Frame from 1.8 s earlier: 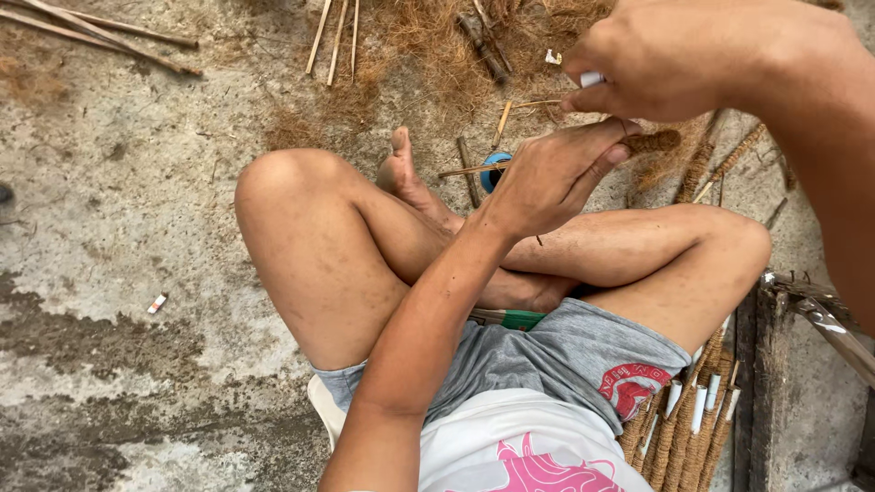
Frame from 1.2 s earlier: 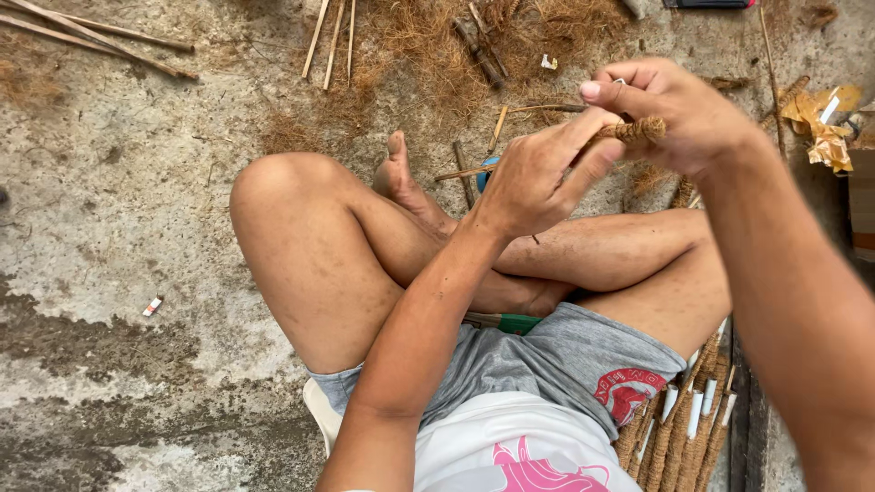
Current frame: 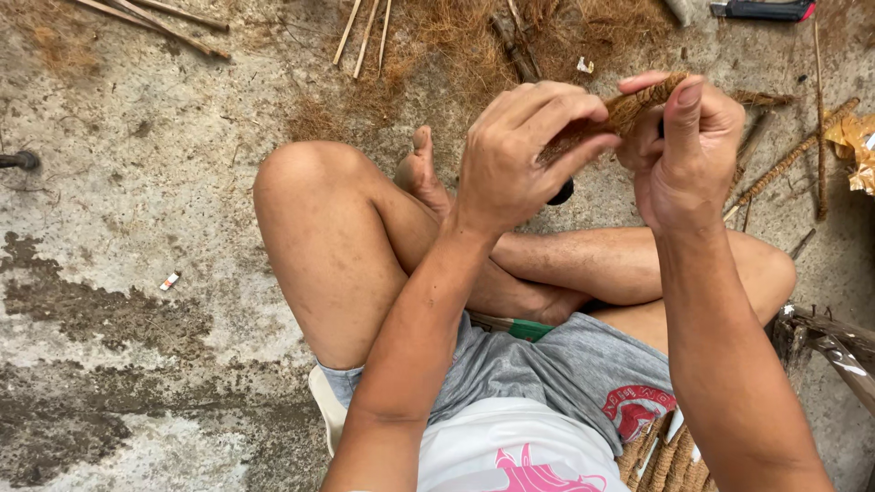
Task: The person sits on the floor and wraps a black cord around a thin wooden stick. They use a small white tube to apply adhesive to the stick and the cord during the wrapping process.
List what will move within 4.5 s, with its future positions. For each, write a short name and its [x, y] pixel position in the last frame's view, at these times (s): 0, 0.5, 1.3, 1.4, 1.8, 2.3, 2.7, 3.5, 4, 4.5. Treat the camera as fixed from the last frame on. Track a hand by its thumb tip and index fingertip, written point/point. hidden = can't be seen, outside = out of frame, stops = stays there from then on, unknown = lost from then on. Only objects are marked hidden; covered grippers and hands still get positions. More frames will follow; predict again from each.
wooden stick wrapped in brown coir fiber: [618, 109] [631, 118] [631, 96] [626, 99] [631, 90] [613, 96] [602, 86] [633, 82] [597, 138] [646, 108]
small white tube wound with black cord: [662, 127] [663, 132] [664, 115] hidden hidden hidden hidden hidden [665, 159] [664, 118]
left hand: [612, 141]/[599, 110] [615, 137]/[608, 118] [609, 101]/[610, 71] [622, 115]/[625, 78] [617, 93]/[628, 66] [606, 110]/[600, 88] [584, 75]/[579, 66] [611, 98]/[646, 69] [612, 72]/[629, 138] [630, 117]/[642, 119]
right hand: [695, 93]/[630, 113] [705, 90]/[632, 113] [701, 74]/[633, 103] [700, 77]/[632, 99] [690, 74]/[643, 125] [682, 73]/[617, 102] [662, 64]/[605, 85] [657, 78]/[618, 62] [634, 114]/[625, 165] [673, 100]/[636, 77]

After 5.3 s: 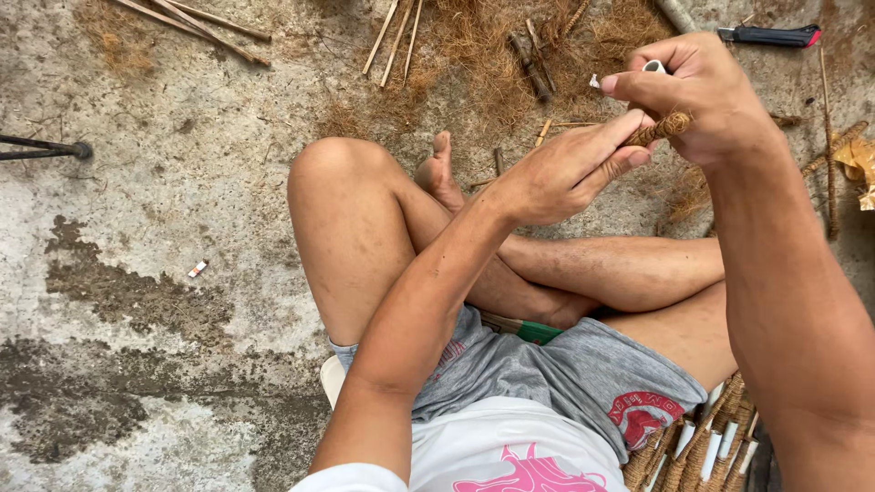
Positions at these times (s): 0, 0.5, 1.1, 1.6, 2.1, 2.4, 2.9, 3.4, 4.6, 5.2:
wooden stick wrapped in brown coir fiber: [645, 134] [620, 116] [610, 87] [660, 120] [661, 161] [495, 178] [666, 156] [641, 117] [618, 80] [491, 166]
small white tube wound with black cord: [654, 68] [660, 85] hidden hidden [621, 92] [617, 128] [605, 96] [674, 60] [598, 148] [603, 99]
left hand: [642, 156]/[654, 123] [624, 132]/[631, 121] [606, 105]/[615, 80] [627, 156]/[628, 139] [648, 182]/[651, 153] [639, 175]/[632, 161] [648, 176]/[646, 157] [637, 136]/[641, 120] [620, 105]/[615, 72] [615, 161]/[607, 152]
right hand: [617, 86]/[646, 116] [626, 70]/[640, 104] [724, 130]/[672, 162] [582, 162]/[595, 153] [588, 132]/[608, 117] [601, 152]/[601, 130] [583, 137]/[595, 115] [648, 55]/[661, 89] [571, 147]/[593, 150] [581, 103]/[602, 99]

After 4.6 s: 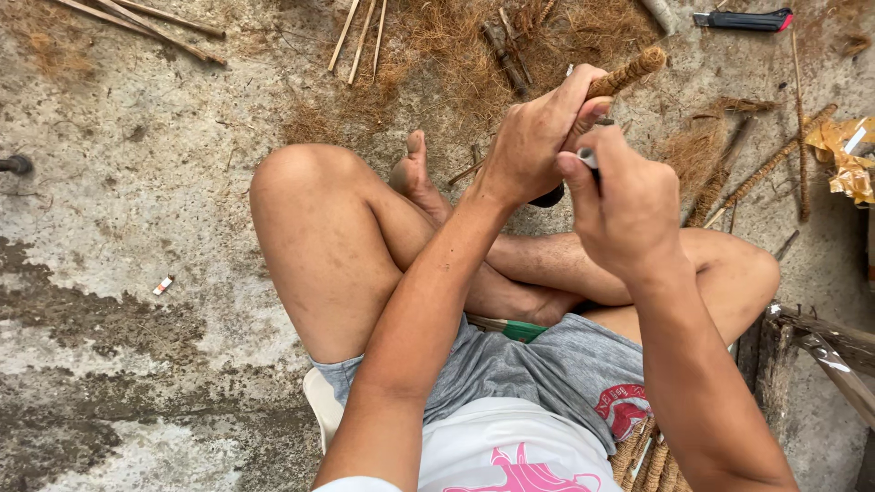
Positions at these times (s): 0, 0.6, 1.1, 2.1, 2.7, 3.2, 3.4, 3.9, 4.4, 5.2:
wooden stick wrapped in brown coir fiber: [606, 85] [474, 170] [630, 126] [606, 97] [607, 88] [583, 62] [606, 84] [480, 173] [642, 149] [578, 67]
small white tube wound with black cord: [588, 157] [593, 107] [597, 62] [643, 49] [657, 145] [570, 193] [545, 191] [551, 93] [589, 58] [643, 134]
left hand: [608, 111]/[602, 76] [601, 165]/[593, 155] [621, 149]/[614, 132] [602, 117]/[605, 92] [605, 104]/[603, 81] [584, 84]/[588, 67] [606, 106]/[601, 78] [619, 168]/[609, 157] [633, 164]/[625, 142] [574, 87]/[578, 63]
right hand: [560, 157]/[582, 159] [571, 111]/[592, 106] [577, 94]/[585, 89] [643, 51]/[637, 87] [648, 151]/[637, 162] [539, 193]/[567, 198] [522, 194]/[559, 197] [546, 111]/[575, 99] [569, 76]/[597, 72] [676, 112]/[646, 136]

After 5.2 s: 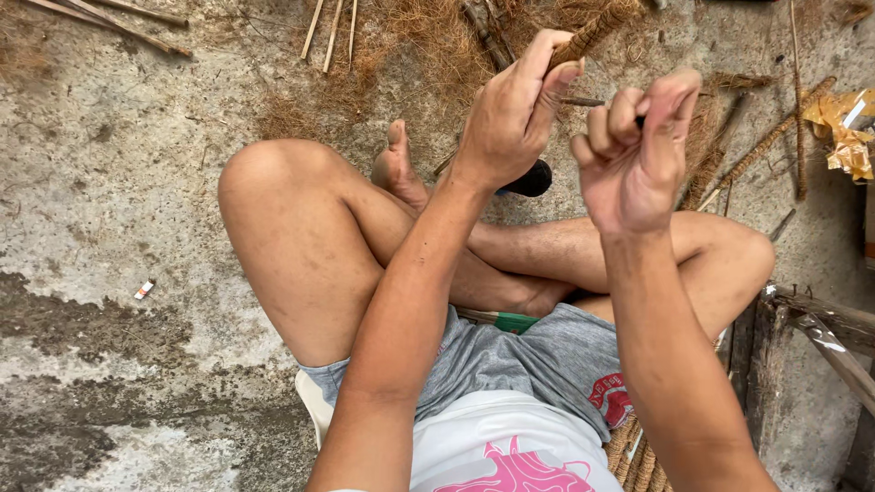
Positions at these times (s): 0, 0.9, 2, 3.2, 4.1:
wooden stick wrapped in brown coir fiber: [571, 49] [610, 62] [593, 69] [629, 80] [450, 161]
small white tube wound with black cord: [640, 122] hidden [635, 25] hidden [524, 83]
left hand: [568, 72]/[571, 44] [587, 99]/[587, 64] [586, 85]/[596, 60] [593, 138]/[589, 106] [601, 130]/[594, 127]
right hand: [676, 98]/[643, 124] [528, 122]/[539, 114] [629, 19]/[623, 52] [534, 130]/[555, 136] [540, 115]/[565, 88]

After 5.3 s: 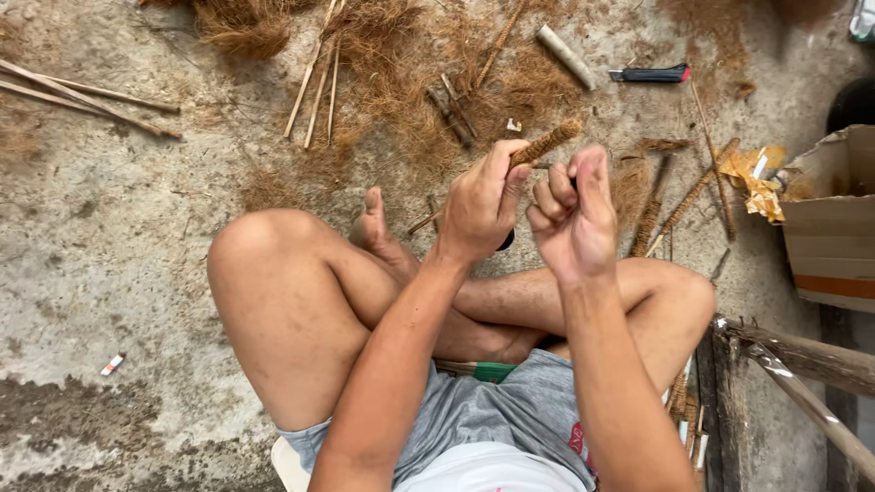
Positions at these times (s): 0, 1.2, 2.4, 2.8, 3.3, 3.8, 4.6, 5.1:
wooden stick wrapped in brown coir fiber: [526, 153] [442, 220] [572, 183] [556, 158] [549, 148] [442, 218] [566, 194] [547, 169]
small white tube wound with black cord: [574, 182] hidden [536, 126] [546, 165] [559, 221] [547, 186] [531, 136] [567, 149]
left hand: [526, 167]/[525, 154] [550, 202]/[544, 198] [566, 194]/[561, 178] [547, 169]/[555, 150] [544, 164]/[542, 137] [551, 210]/[550, 183] [557, 205]/[554, 189] [543, 180]/[543, 167]
right hand: [594, 165]/[580, 180] [507, 180]/[525, 173] [522, 147]/[534, 149] [578, 118]/[570, 147] [531, 200]/[545, 211] [507, 201]/[536, 209] [507, 165]/[540, 157] [547, 138]/[541, 154]

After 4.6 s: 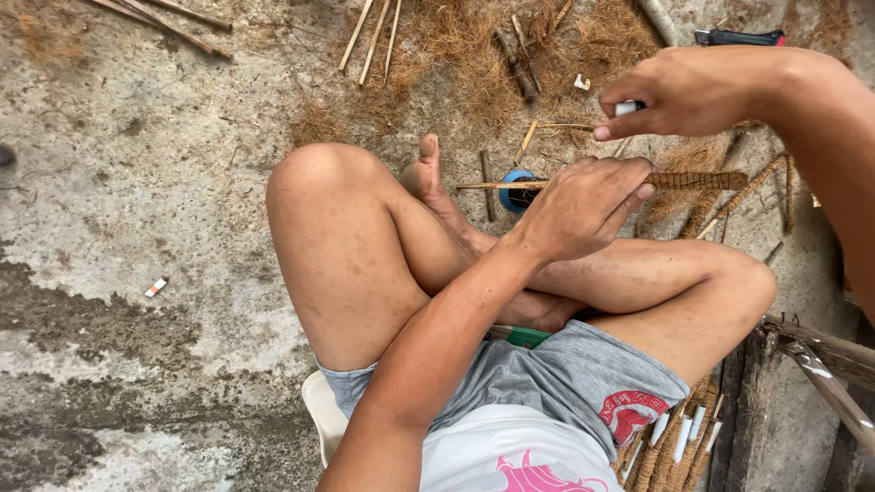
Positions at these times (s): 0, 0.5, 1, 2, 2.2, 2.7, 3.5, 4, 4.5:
wooden stick wrapped in brown coir fiber: [656, 180] [644, 149] [637, 141] [627, 124] [618, 122] [612, 126] [616, 113] [612, 116] [615, 97]
small white tube wound with black cord: [629, 108] [667, 129] [667, 136] [667, 151] [665, 147] [669, 144] [665, 137] [661, 137] [672, 109]
left hand: [644, 191]/[642, 173] [638, 161]/[639, 146] [641, 153]/[642, 131] [620, 134]/[617, 121] [616, 140]/[607, 118] [620, 148]/[612, 112] [604, 130]/[608, 106] [596, 114]/[608, 104] [604, 118]/[605, 89]
right hand: [596, 138]/[630, 133] [647, 114]/[633, 130] [688, 145]/[644, 129] [662, 124]/[622, 117] [659, 123]/[619, 115] [667, 119]/[622, 112] [658, 109]/[615, 105] [652, 107]/[609, 108] [653, 81]/[620, 102]

